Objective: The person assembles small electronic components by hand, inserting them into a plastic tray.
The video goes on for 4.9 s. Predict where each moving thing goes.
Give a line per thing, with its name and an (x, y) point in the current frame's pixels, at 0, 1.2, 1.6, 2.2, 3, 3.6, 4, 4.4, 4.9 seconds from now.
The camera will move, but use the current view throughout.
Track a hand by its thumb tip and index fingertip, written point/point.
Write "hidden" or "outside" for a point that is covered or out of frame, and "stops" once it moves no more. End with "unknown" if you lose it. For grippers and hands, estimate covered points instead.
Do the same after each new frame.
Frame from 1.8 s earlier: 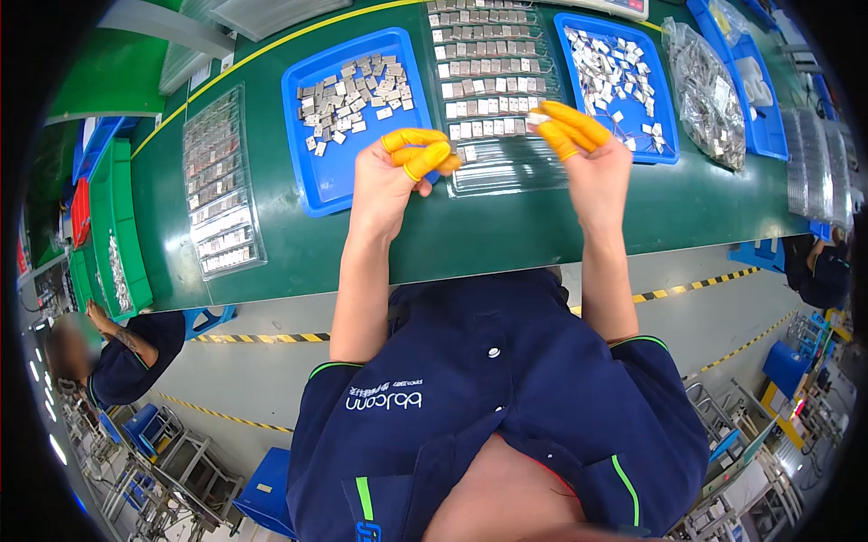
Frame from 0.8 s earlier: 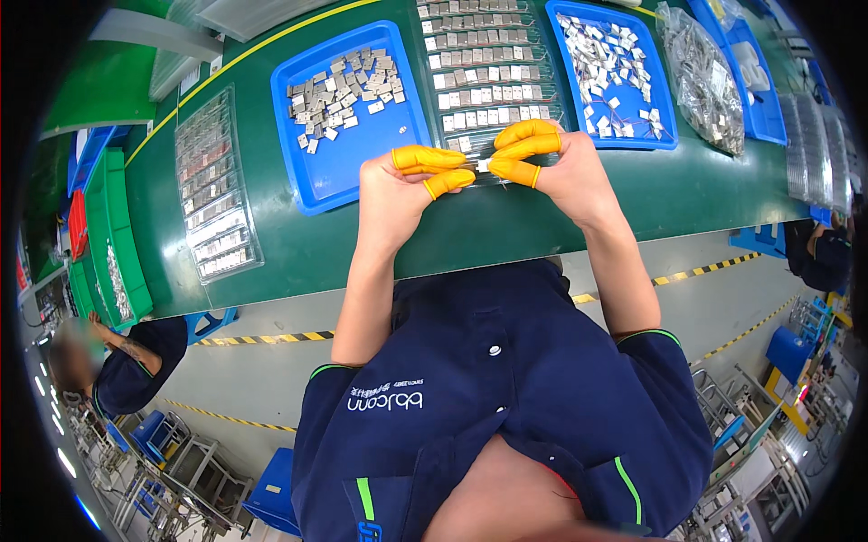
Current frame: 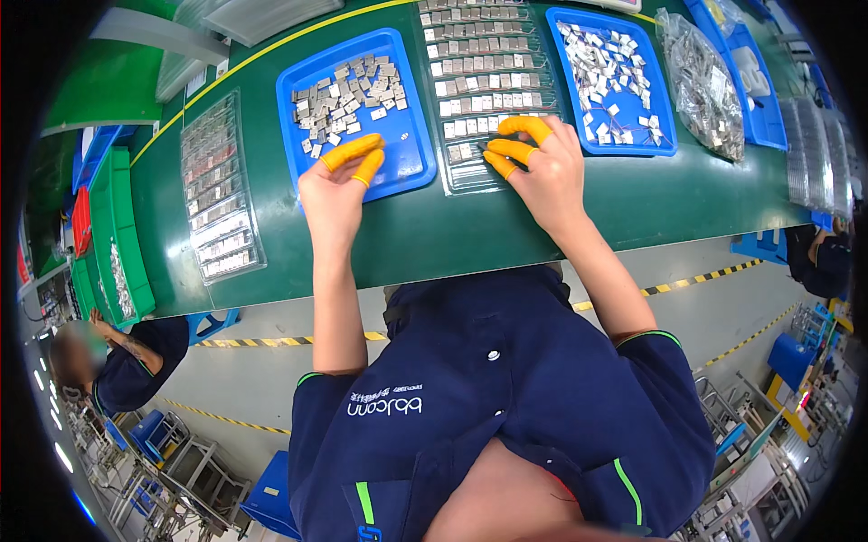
small metal shell: hidden (397, 125) (411, 130) (452, 139) (467, 155) (482, 176) (470, 163) (489, 146) (489, 146)
white wired component: hidden (617, 107) (626, 93) (505, 123) (482, 155) (490, 175) hidden hidden hidden
left hand: (381, 157)/(375, 138) (384, 131)/(390, 116) (400, 134)/(403, 117) (447, 153)/(442, 129) (456, 167)/(453, 145) (464, 183)/(462, 162) (461, 182)/(460, 159) (375, 141)/(366, 123) (368, 116)/(354, 109)
right hand: (498, 158)/(499, 145) (617, 113)/(622, 101) (632, 99)/(637, 91) (515, 135)/(516, 113) (499, 159)/(500, 138) (497, 181)/(495, 157) (479, 175)/(476, 162) (505, 159)/(509, 145) (612, 123)/(624, 107)

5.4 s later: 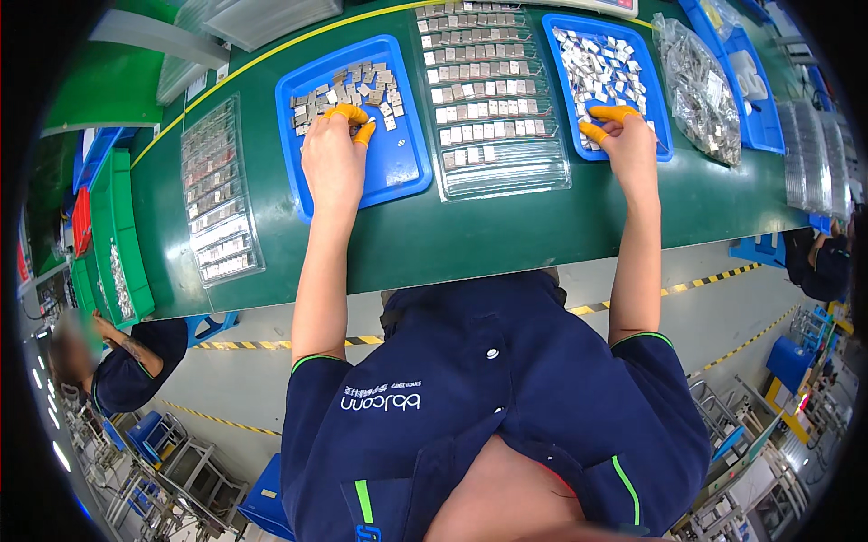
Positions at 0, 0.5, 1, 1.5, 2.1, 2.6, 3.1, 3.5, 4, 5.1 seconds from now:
small metal shell: (369, 119) (425, 142) (465, 154) (463, 162) (486, 201) (500, 152) stops
white wired component: (586, 119) (635, 95) (490, 137) (477, 161) (492, 201) hidden hidden hidden hidden hidden
small metal shell: hidden hidden hidden hidden hidden hidden hidden (378, 119) (404, 127) (502, 191)
white wired component: hidden hidden hidden hidden hidden hidden hidden (585, 127) (612, 104) (512, 192)
left hand: (361, 131)/(351, 124) (416, 152)/(410, 134) (447, 166)/(448, 146) (446, 171)/(446, 151) (470, 204)/(471, 184) (398, 151)/(393, 136) (391, 129)/(370, 119) (388, 128)/(371, 121) (399, 141)/(391, 121) (488, 197)/(487, 176)
right hand: (592, 124)/(604, 113) (624, 102)/(633, 95) (510, 149)/(503, 126) (493, 171)/(494, 151) (490, 205)/(487, 187) (524, 161)/(526, 150) (581, 136)/(584, 123) (597, 136)/(602, 122) (618, 112)/(623, 100) (518, 194)/(516, 174)

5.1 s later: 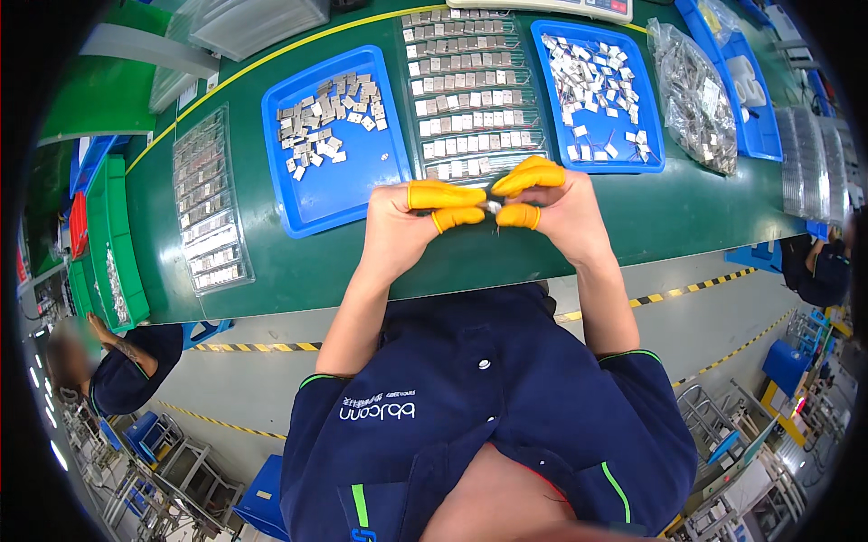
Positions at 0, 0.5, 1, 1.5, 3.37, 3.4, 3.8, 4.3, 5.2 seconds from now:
small metal shell: (486, 206) (479, 200) (491, 167) stops
small metal shell: hidden hidden hidden hidden (451, 175) (451, 175) (449, 185) (470, 227) (499, 166)
white wired component: hidden hidden hidden hidden (465, 167) (462, 167) (462, 183) (477, 226) hidden
left hand: (470, 213)/(470, 191) (466, 216)/(467, 190) (347, 136)/(330, 133) (367, 141)/(354, 128) (441, 186)/(436, 163) (441, 187)/(436, 164) (439, 194)/(436, 173) (458, 227)/(464, 207) (358, 173)/(354, 154)
right hand: (501, 210)/(499, 190) (492, 207)/(491, 192) (532, 166)/(533, 153) (610, 131)/(618, 122) (487, 171)/(485, 148) (484, 174)/(481, 151) (480, 190)/(474, 169) (477, 229)/(472, 215) (516, 180)/(519, 172)

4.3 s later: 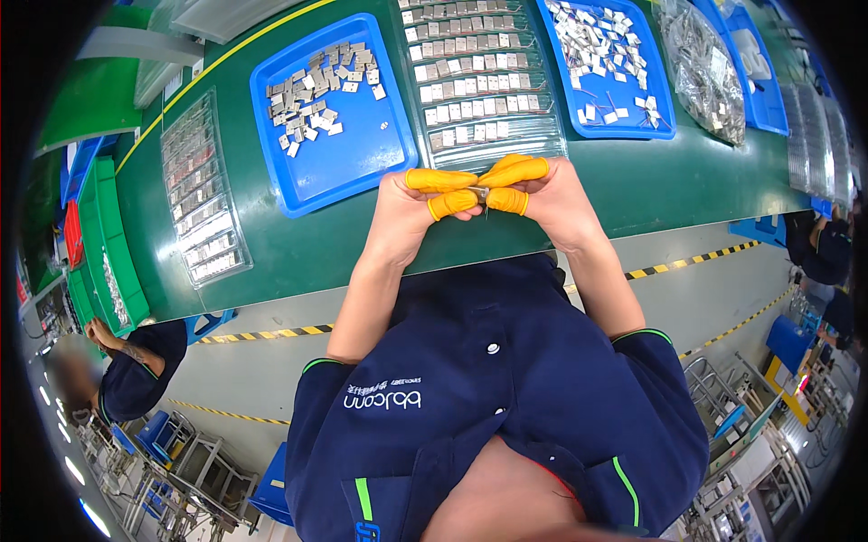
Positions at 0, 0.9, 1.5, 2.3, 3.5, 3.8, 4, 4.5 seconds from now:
small metal shell: (480, 194) (507, 130) stops
small metal shell: hidden hidden (371, 87) (399, 106) (487, 147) (487, 160) (499, 193) (514, 144)
white wired component: hidden hidden (633, 105) (602, 90) (501, 148) (499, 166) (509, 199) hidden
left hand: (466, 195)/(471, 174) (356, 143)/(351, 124) (367, 103)/(345, 95) (395, 121)/(387, 97) (469, 160)/(465, 134) (473, 173)/(471, 149) (477, 194)/(481, 175) (493, 167)/(491, 142)
right hand: (487, 197)/(481, 182) (524, 146)/(527, 137) (636, 112)/(642, 103) (599, 96)/(607, 87) (516, 156)/(510, 139) (510, 176)/(504, 153) (513, 205)/(506, 184) (525, 159)/(527, 144)

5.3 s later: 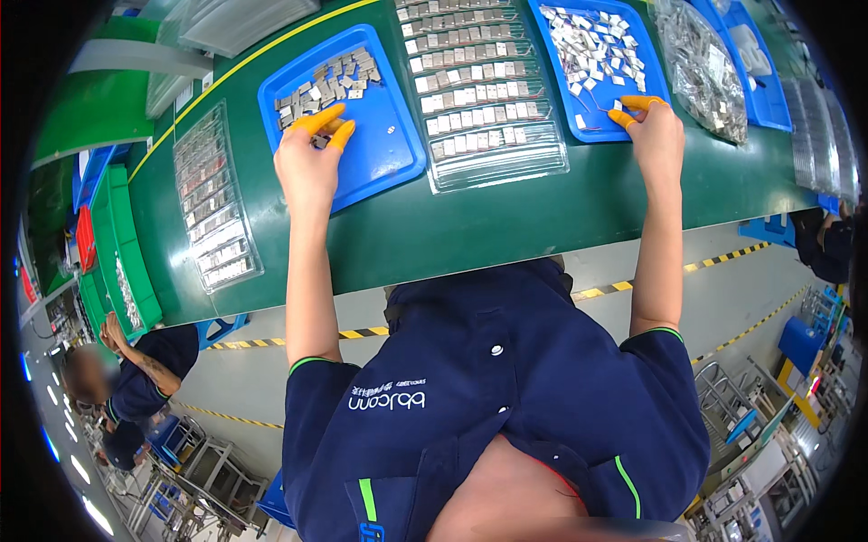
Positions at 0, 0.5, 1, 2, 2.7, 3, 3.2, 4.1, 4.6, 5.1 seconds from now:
small metal shell: hidden hidden (335, 94) (489, 206) (498, 197) (510, 165) (532, 132) stops
white wired component: (617, 106) (621, 99) (595, 102) (496, 206) hidden hidden hidden hidden hidden hidden
small metal shell: hidden hidden hidden hidden hidden hidden hidden hidden (377, 79) (430, 115)
white wired component: hidden hidden hidden hidden hidden hidden hidden (608, 76) (623, 72) (531, 100)
left hand: (347, 127)/(335, 112) (350, 102)/(329, 103) (325, 113)/(323, 105) (478, 208)/(480, 189) (483, 200)/(483, 182) (472, 182)/(471, 161) (423, 174)/(420, 150) (359, 103)/(349, 78) (370, 90)/(361, 74) (415, 123)/(414, 106)
right hand: (622, 114)/(632, 106) (625, 107)/(631, 98) (604, 110)/(611, 89) (494, 214)/(489, 187) (506, 202)/(498, 188) (530, 177)/(531, 161) (552, 147)/(555, 138) (613, 83)/(624, 77) (628, 81)/(630, 74) (542, 107)/(538, 88)

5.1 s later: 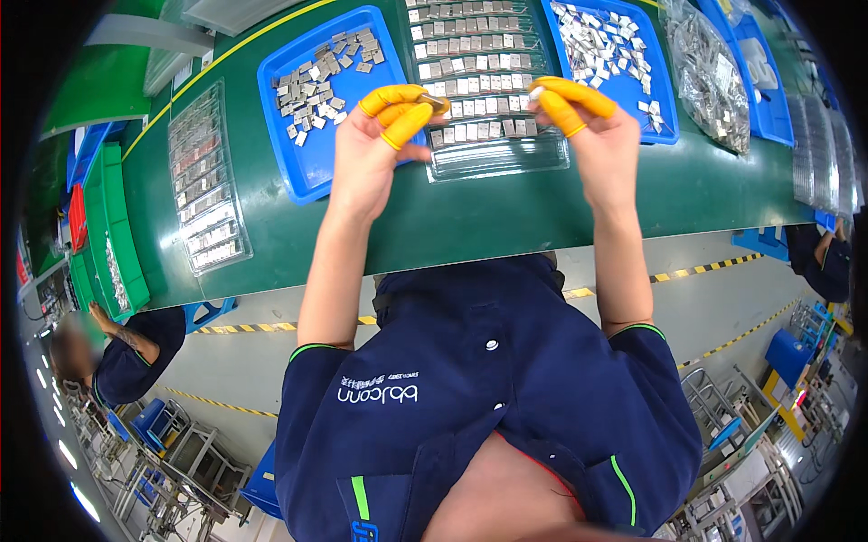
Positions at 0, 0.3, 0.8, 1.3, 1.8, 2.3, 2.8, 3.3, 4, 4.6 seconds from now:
small metal shell: (433, 102) (447, 114) (458, 129) (491, 202) (504, 156) (498, 147) (525, 170) (540, 187) (537, 136) hidden
white wired component: (537, 93) (488, 111) (473, 130) (500, 205) hidden hidden hidden hidden hidden hidden
left hand: (417, 108)/(417, 92) (448, 130)/(437, 111) (455, 149)/(444, 123) (474, 202)/(477, 180) (499, 173)/(496, 147) (491, 159)/(484, 131) (510, 184)/(513, 160) (523, 194)/(531, 175) (529, 149)/(523, 127) (540, 194)/(532, 136)
right hand: (548, 102)/(545, 82) (500, 127)/(499, 100) (489, 142)/(488, 116) (496, 209)/(488, 179) (524, 178)/(527, 158) (523, 165)/(522, 145) (535, 194)/(529, 178) (546, 206)/(548, 184) (559, 157)/(561, 140) (565, 148)/(560, 133)

